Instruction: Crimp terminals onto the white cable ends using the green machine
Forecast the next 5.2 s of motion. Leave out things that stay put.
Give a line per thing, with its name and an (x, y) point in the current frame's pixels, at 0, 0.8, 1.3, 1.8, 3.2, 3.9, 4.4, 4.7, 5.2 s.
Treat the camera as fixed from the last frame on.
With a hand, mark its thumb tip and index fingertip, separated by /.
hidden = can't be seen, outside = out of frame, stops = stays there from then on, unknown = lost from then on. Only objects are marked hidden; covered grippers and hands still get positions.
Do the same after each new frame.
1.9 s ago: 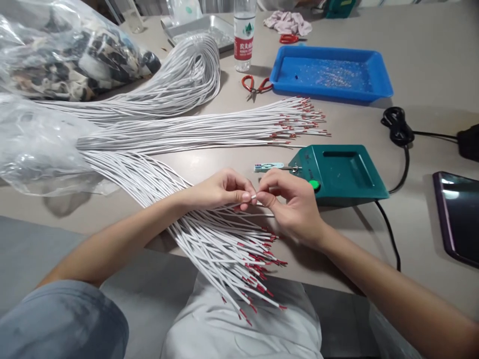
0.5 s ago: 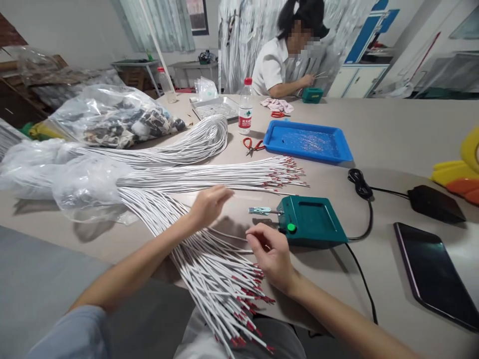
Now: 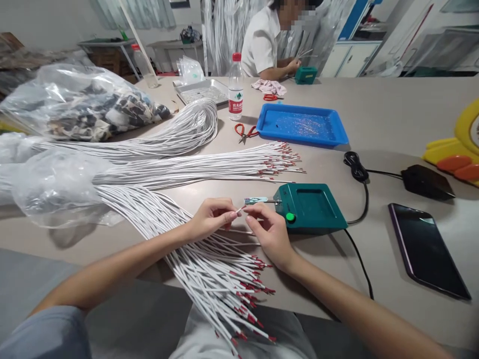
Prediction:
white cable with red tip: (237, 212) (235, 222) (233, 222) (233, 218) (232, 213) (232, 221) stops
left hand: (238, 214)/(238, 219) (240, 225)/(235, 229) (241, 225)/(235, 229) (240, 222)/(235, 226) (238, 215)/(236, 217) (240, 225)/(234, 227) stops

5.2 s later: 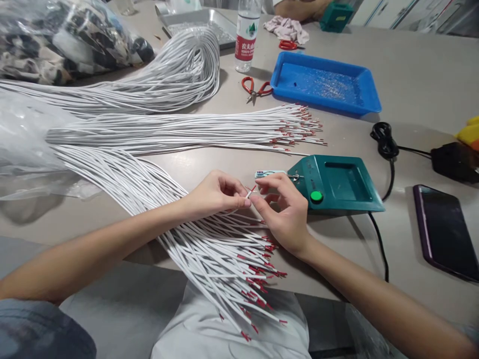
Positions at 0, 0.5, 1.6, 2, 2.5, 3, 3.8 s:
left hand: (255, 204)/(243, 206) (256, 208)/(245, 207) (254, 196)/(247, 203) (255, 203)/(249, 205) (256, 200)/(251, 211) (242, 198)/(243, 201) (253, 199)/(247, 211)
right hand: (253, 197)/(255, 184) (253, 190)/(256, 197) (265, 192)/(254, 187) (255, 192)/(255, 197) (255, 193)/(252, 190) (249, 207)/(255, 218) (258, 199)/(249, 199)

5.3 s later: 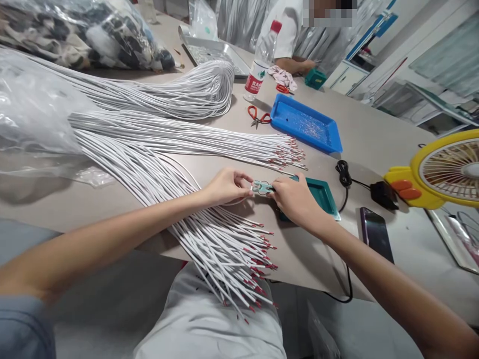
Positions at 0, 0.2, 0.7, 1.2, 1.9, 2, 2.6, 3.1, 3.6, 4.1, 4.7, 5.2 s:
white cable with red tip: (248, 191) (248, 192) (245, 190) (257, 184) (274, 228) (275, 237) (202, 149) hidden hidden hidden hidden hidden
white cable with red tip: hidden hidden hidden hidden hidden hidden (253, 219) (254, 219) (278, 219) (266, 200) stops
left hand: (253, 194)/(254, 186) (251, 195)/(253, 188) (250, 195)/(250, 191) (262, 189)/(262, 186) (282, 227)/(284, 227) (286, 240)/(283, 241) (200, 151)/(198, 158) (194, 124)/(194, 128) (292, 225)/(287, 229) (272, 203)/(261, 208) (272, 211)/(256, 211) (271, 213)/(255, 211)
right hand: (273, 191)/(276, 199) (270, 192)/(272, 198) (277, 178)/(272, 171) (275, 217)/(263, 213) (265, 221)/(259, 228) (265, 219)/(259, 226) (265, 214)/(257, 221) (265, 216)/(256, 222) (273, 211)/(267, 220) (271, 201)/(264, 200) (267, 206)/(274, 190) (266, 205)/(270, 191)

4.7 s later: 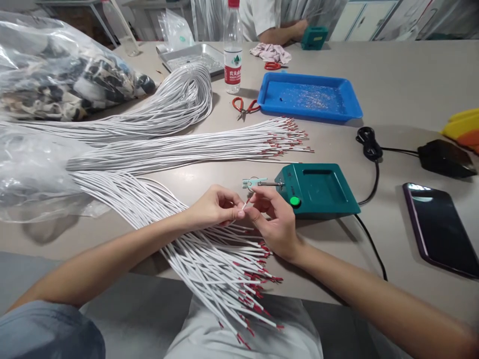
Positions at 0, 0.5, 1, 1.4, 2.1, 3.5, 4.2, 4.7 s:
right hand: (248, 209)/(250, 190) (247, 209)/(245, 192) (249, 210)/(245, 199) (254, 208)/(252, 209) (245, 205)/(247, 211) (253, 204)/(255, 211) (260, 202)/(250, 195) (256, 201)/(250, 198)

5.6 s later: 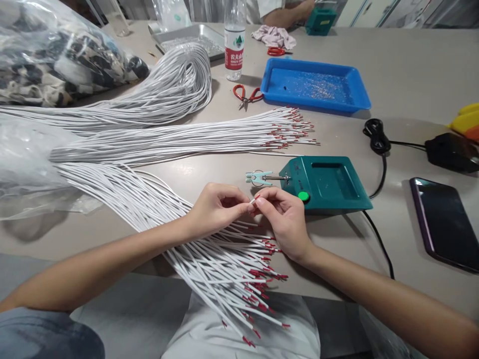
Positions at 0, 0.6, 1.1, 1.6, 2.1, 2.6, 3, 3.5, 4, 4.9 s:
white cable with red tip: (251, 202) (251, 202) (246, 195) (250, 205) (249, 202) (250, 204) (248, 201) (250, 202) (250, 207) (242, 204)
right hand: (257, 197)/(258, 203) (254, 199)/(255, 208) (258, 203)/(260, 214) (257, 203)/(258, 186) (257, 204)/(255, 198) (256, 200)/(256, 202) (265, 198)/(268, 209) (256, 199)/(253, 203) (258, 207)/(252, 209) (260, 205)/(245, 193)

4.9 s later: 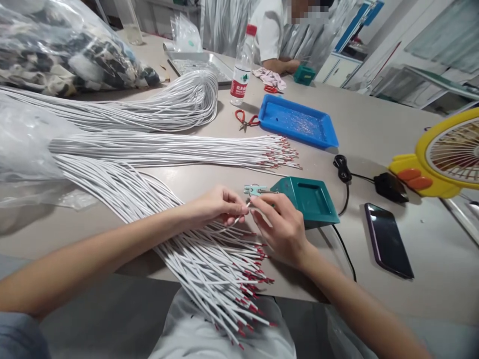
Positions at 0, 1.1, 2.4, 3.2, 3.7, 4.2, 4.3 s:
white cable with red tip: (244, 210) (234, 197) (234, 197) (258, 256) (259, 262) (195, 159) (192, 159)
left hand: (253, 210)/(245, 216) (243, 196)/(246, 183) (241, 203)/(238, 194) (278, 262)/(294, 272) (266, 266)/(265, 272) (198, 163)/(196, 171) (190, 160)/(188, 168)
right hand: (258, 213)/(248, 201) (263, 199)/(266, 190) (271, 183)/(264, 178) (252, 235)/(249, 240) (258, 226)/(248, 230) stops

